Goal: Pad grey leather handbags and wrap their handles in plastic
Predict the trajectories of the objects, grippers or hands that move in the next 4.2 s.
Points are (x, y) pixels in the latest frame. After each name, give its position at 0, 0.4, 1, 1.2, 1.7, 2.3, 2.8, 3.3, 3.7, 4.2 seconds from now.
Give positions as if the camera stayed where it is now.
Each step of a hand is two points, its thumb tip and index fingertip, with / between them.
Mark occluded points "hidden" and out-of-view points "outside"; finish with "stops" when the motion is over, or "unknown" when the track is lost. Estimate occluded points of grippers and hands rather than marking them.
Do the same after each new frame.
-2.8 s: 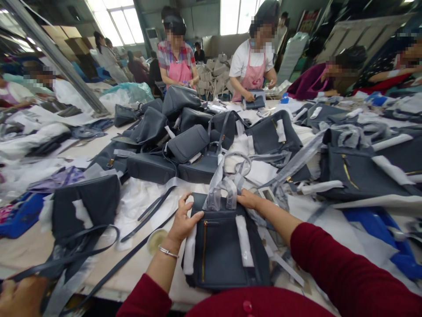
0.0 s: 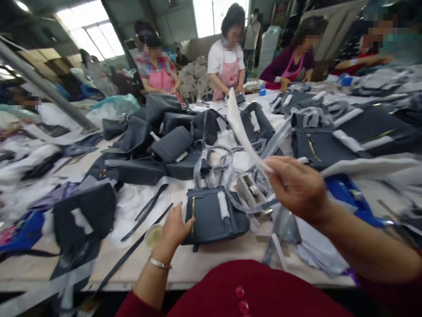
grey leather handbag with gold zipper: (214, 216) (214, 225) (211, 233) (215, 232) (217, 233) (222, 237) stops
white foam padding sheet: (244, 132) (180, 188) (202, 211) (205, 212) (209, 215) (211, 219) stops
left hand: (191, 218)/(183, 203) (183, 227)/(181, 223) (189, 221)/(184, 221) (189, 217)/(185, 221) (191, 220)/(187, 223) (188, 230)/(190, 224) (191, 235)/(191, 224) (191, 237)/(193, 227) (188, 246)/(192, 234) (199, 245)/(195, 239)
right hand: (271, 177)/(261, 165) (196, 204)/(189, 202) (215, 236)/(217, 236) (225, 225)/(222, 215) (237, 223)/(236, 203) (234, 219)/(232, 211) (233, 213)/(231, 211) (233, 209)/(233, 211) (239, 223)/(235, 209) (239, 225)/(238, 229)

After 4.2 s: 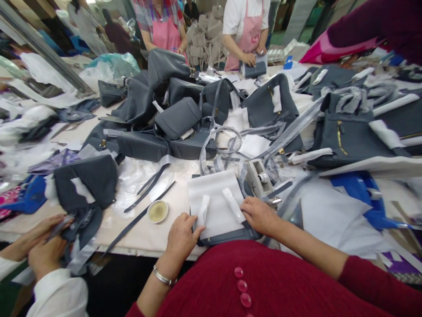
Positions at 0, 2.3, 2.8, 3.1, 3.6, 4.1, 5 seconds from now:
white foam padding sheet: (216, 203) (223, 211) stops
plastic-wrapped grey strap: (208, 154) (204, 157) (221, 170) (251, 175) (255, 141) (236, 175) (81, 97)
left hand: (202, 227)/(198, 219) (213, 179)/(215, 182) (223, 176)/(223, 171) (243, 187)/(241, 178) (221, 168)/(218, 168) (241, 175)/(242, 182) unknown
right hand: (246, 212)/(243, 215) (208, 156)/(211, 158) (221, 179)/(219, 180) (218, 182)/(217, 181) (321, 87)/(298, 85) (230, 159)/(222, 155) (221, 183)/(218, 172)

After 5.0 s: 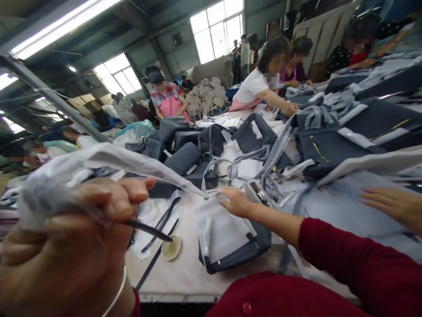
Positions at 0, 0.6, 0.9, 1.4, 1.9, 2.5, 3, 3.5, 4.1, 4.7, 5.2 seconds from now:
plastic-wrapped grey strap: (125, 163) (158, 149) (186, 155) (201, 173) (198, 178) (208, 179) (210, 178) (212, 182) (218, 184) (217, 189) (209, 193)
right hand: (218, 204)/(215, 196) (218, 197)/(218, 197) (221, 184)/(219, 181) (214, 200)/(219, 210) (221, 195)/(219, 203) (222, 207)/(220, 209) unknown

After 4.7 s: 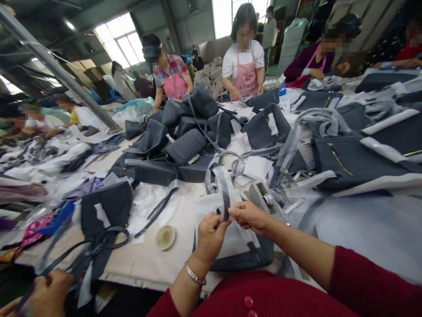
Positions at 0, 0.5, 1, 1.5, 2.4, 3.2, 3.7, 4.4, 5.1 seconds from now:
grey leather handbag with gold zipper: (236, 241) (236, 241) (236, 241) (236, 241) (236, 241) (236, 241) (236, 241) (231, 236) (224, 237)
plastic-wrapped grey strap: (223, 189) (213, 193) (221, 197) (220, 200) (223, 200) (220, 198) (220, 198) (223, 203) (229, 213)
left hand: (228, 221)/(224, 231) (218, 215)/(216, 223) (230, 228)/(225, 236) (227, 220)/(221, 228) (227, 216)/(222, 223) (228, 207)/(223, 215) (227, 205)/(230, 209) (228, 214)/(232, 220) (233, 230)/(235, 236)
right hand: (226, 215)/(233, 221) (226, 225)/(231, 230) (224, 212)/(233, 216) (226, 218)/(235, 223) (226, 200)/(231, 204) (222, 198)/(229, 202) (222, 198)/(228, 204) (238, 223)/(239, 225) (231, 226)/(235, 228)

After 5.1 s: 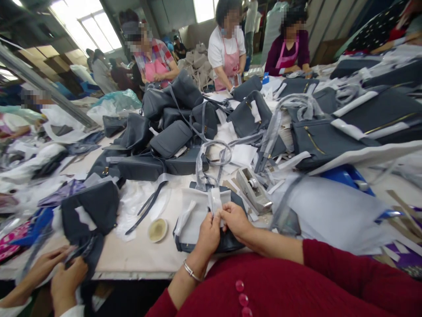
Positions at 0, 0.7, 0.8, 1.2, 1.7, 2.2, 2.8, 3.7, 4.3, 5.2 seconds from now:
plastic-wrapped grey strap: (215, 199) (221, 197) (220, 197) (220, 198) (216, 205) (209, 204) stops
brown cardboard strip: hidden hidden hidden hidden hidden hidden (244, 197) (227, 217) (211, 214) (207, 224)
left hand: (218, 213)/(221, 219) (226, 220)/(227, 222) (226, 221)/(227, 223) (226, 220)/(227, 226) (215, 219)/(215, 226) (212, 222)/(213, 227) (212, 221)/(214, 226) (209, 222)/(214, 227) (213, 223)/(217, 226) (218, 225)/(218, 233)
right hand: (217, 211)/(221, 212) (216, 214)/(221, 206) (216, 212)/(218, 205) (217, 210)/(219, 205) (246, 208)/(240, 205) (236, 196)/(236, 198) (241, 193)/(241, 195) (235, 218)/(234, 224) (217, 222)/(212, 222) (215, 219)/(216, 223)

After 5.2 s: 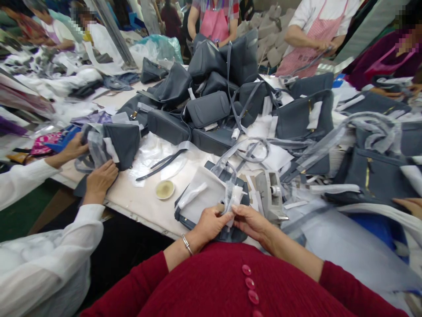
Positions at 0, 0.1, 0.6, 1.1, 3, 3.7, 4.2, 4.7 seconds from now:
grey leather handbag with gold zipper: (212, 203) (212, 203) (211, 205) (209, 205) (209, 211) (214, 209) (218, 207) (215, 204)
right hand: (231, 207)/(229, 210) (232, 209)/(230, 213) (235, 222)/(236, 224) (225, 210)/(226, 212) (236, 218)/(223, 216) (288, 209)/(284, 212) (287, 224)/(285, 230) (255, 230)/(256, 238)

